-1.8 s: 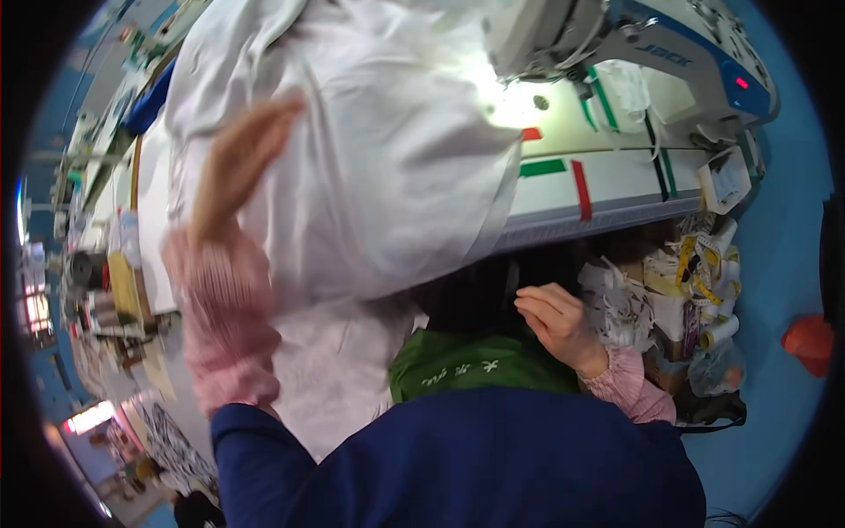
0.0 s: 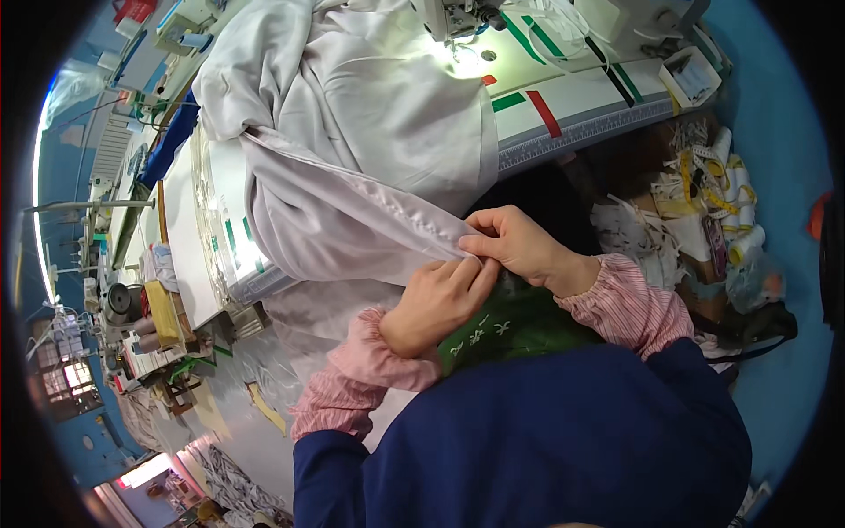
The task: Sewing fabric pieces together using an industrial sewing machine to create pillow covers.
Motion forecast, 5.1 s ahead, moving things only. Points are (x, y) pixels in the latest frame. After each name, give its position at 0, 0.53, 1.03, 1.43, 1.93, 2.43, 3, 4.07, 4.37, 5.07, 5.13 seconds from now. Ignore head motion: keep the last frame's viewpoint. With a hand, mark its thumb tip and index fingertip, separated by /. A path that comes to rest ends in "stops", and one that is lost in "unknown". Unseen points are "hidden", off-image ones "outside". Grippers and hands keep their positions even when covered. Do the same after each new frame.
large white fabric piece: (363, 152) (371, 142) (372, 132) (377, 125) (381, 124) (383, 122) (398, 108) (252, 145) (235, 151) (215, 258) (220, 256)
left hand: (476, 285)/(486, 258) (315, 168)/(317, 160) (301, 150)/(300, 143) (300, 143)/(300, 136) (295, 139)/(298, 132) (281, 140)/(284, 133) (350, 126)/(358, 109) unknown
right hand: (461, 242)/(454, 244) (487, 227)/(483, 213) (499, 221)/(496, 210) (504, 205)/(502, 192) (506, 199)/(509, 197) (509, 189)/(524, 188) (497, 163)/(513, 155) (588, 215)/(582, 201) (456, 230)/(446, 210) (246, 321)/(232, 321) (251, 326)/(241, 326)

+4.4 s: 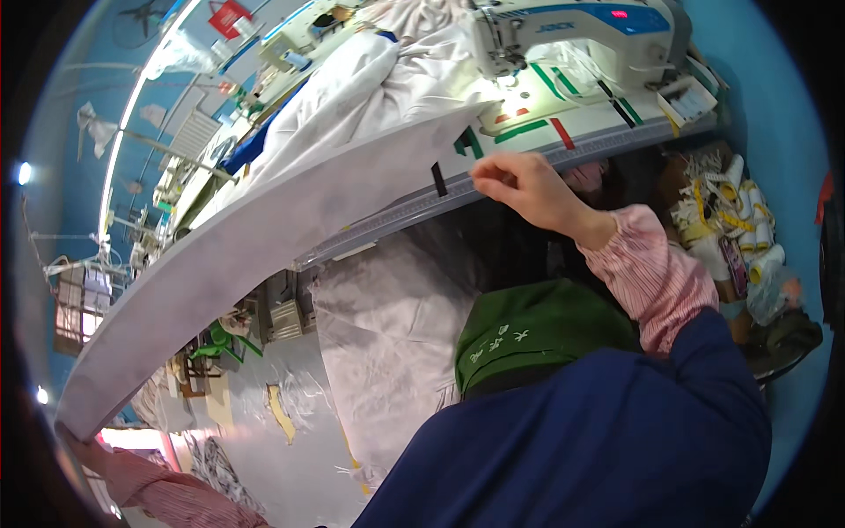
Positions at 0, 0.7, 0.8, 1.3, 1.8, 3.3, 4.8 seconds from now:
large white fabric piece: (330, 152) (300, 203) (304, 204) (306, 180) (413, 196) (450, 139) (448, 136)
right hand: (482, 187)/(477, 175) (320, 218)/(312, 212) (323, 223)/(316, 217) (320, 216)/(322, 203) (556, 324)/(553, 319) (564, 285)/(562, 279) (530, 149)/(528, 142)

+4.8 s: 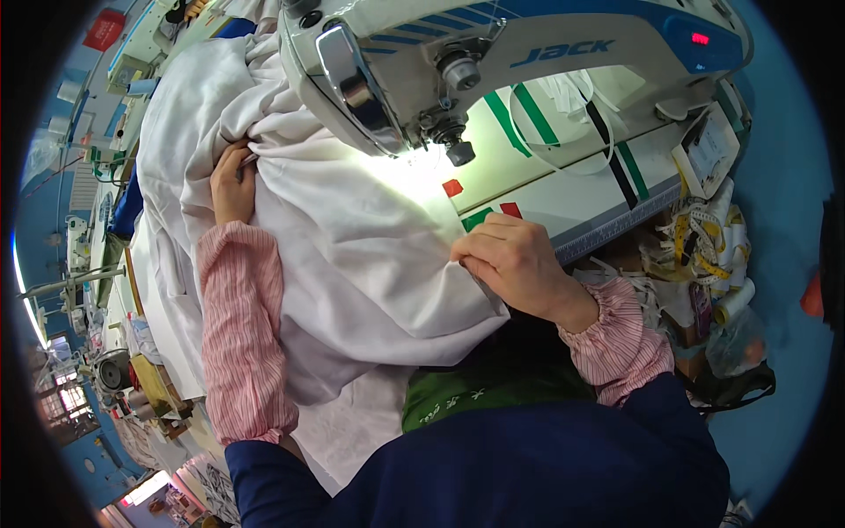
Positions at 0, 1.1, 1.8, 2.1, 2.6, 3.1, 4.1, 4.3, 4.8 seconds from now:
large white fabric piece: (330, 231) (235, 204) outside (332, 475) (309, 255) (313, 218) (303, 267) (306, 247) (311, 251)
left hand: (248, 160)/(249, 147) (94, 431)/(85, 417) outside outside (350, 291)/(347, 290) (333, 245)/(329, 234) (465, 406)/(486, 389) (489, 360)/(500, 347) (474, 316)/(485, 303)
right hand: (465, 262)/(463, 254) (470, 204)/(462, 181) (322, 486)/(304, 490) (501, 445)/(503, 452) (499, 385)/(503, 380) (482, 346)/(488, 340) (431, 200)/(427, 197) (435, 182)/(426, 182) (458, 204)/(444, 208)

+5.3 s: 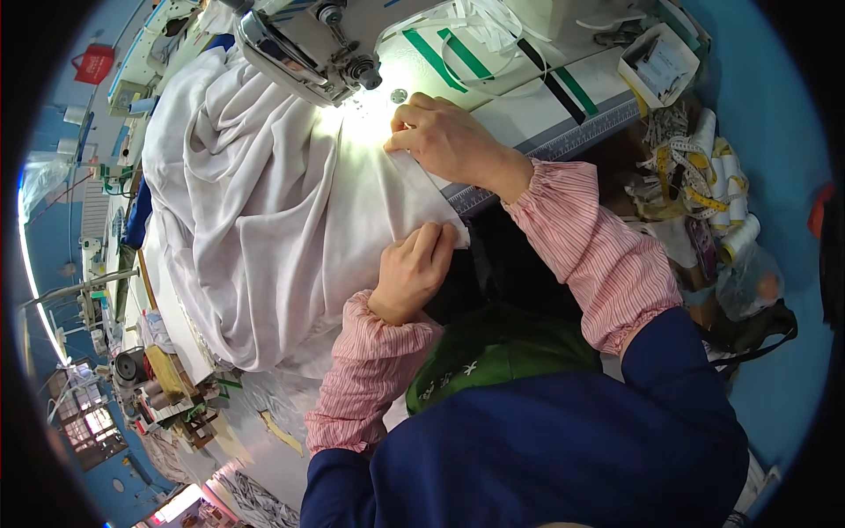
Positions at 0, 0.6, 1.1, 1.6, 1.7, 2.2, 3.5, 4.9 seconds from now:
large white fabric piece: (291, 205) (281, 204) (278, 193) (276, 175) (277, 174) (271, 178) (265, 213) (265, 213)
small white label: hidden hidden hidden hidden hidden hidden (629, 76) (484, 239)
left hand: (441, 245)/(447, 228) (442, 238)/(450, 220) (307, 233)/(277, 217) (247, 206)/(235, 193) (247, 210)/(236, 196) (245, 220)/(237, 202) (382, 235)/(376, 217) (470, 209)/(484, 202)
right hand: (406, 143)/(392, 147) (404, 144)/(391, 142) (448, 219)/(436, 212) (631, 99)/(631, 91) (656, 73)/(655, 67) (643, 76)/(650, 77) (646, 86)/(637, 71) (514, 277)/(504, 275)

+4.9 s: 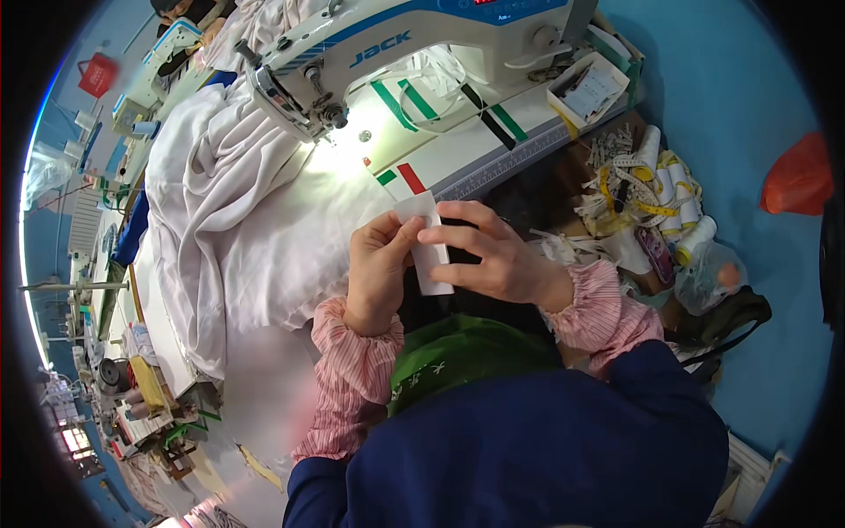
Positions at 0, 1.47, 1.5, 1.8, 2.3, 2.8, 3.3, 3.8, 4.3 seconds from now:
large white fabric piece: (264, 211) (264, 211) (264, 211) (264, 211) (246, 187) (239, 176) (237, 166) (241, 188) (239, 218)
small white label: (425, 242) (420, 234) (416, 230) (369, 228) hidden hidden hidden hidden hidden
left hand: (414, 220)/(426, 215) (410, 228)/(415, 232) (408, 227)/(415, 231) (367, 223)/(371, 225) (335, 178)/(336, 172) (332, 178)/(333, 168) (321, 163)/(325, 153) (324, 249)/(312, 205) (253, 327)/(252, 309)
right hand: (451, 272)/(438, 265) (426, 224)/(425, 216) (425, 221)/(426, 215) (416, 213)/(414, 202) (412, 251)/(401, 249) (404, 260)/(394, 253) (390, 236)/(379, 225) (387, 206)/(378, 202) (395, 205)/(387, 201)

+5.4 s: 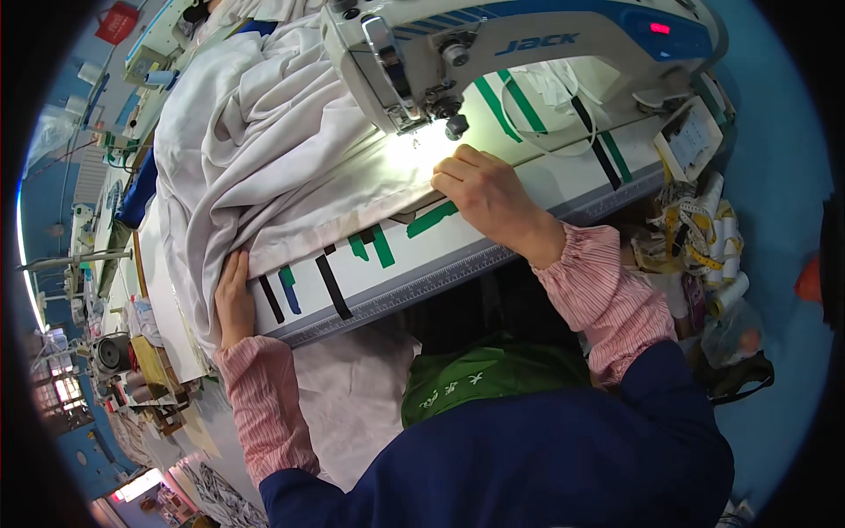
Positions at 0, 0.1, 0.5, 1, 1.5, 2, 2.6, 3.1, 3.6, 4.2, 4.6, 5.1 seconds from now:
large white fabric piece: (277, 165) (273, 164) (268, 172) (267, 155) (260, 144) (252, 158) (258, 153) (258, 149) stops
left hand: (237, 282)/(243, 250) (238, 286)/(240, 250) (249, 283)/(242, 260) (247, 265)/(238, 245) (235, 257)/(222, 244) (386, 166)/(400, 150) (381, 172)/(393, 155) (378, 173)/(390, 155) unknown
right hand: (452, 191)/(444, 184) (451, 193)/(442, 186) (517, 152)/(521, 135) (444, 175)/(432, 167) (523, 165)/(527, 160) (446, 138)/(451, 134) (467, 125)/(473, 125) (451, 158)/(471, 140) (468, 148)/(475, 114) (461, 141)/(466, 108) (449, 132)/(456, 122) (449, 131)/(452, 123)

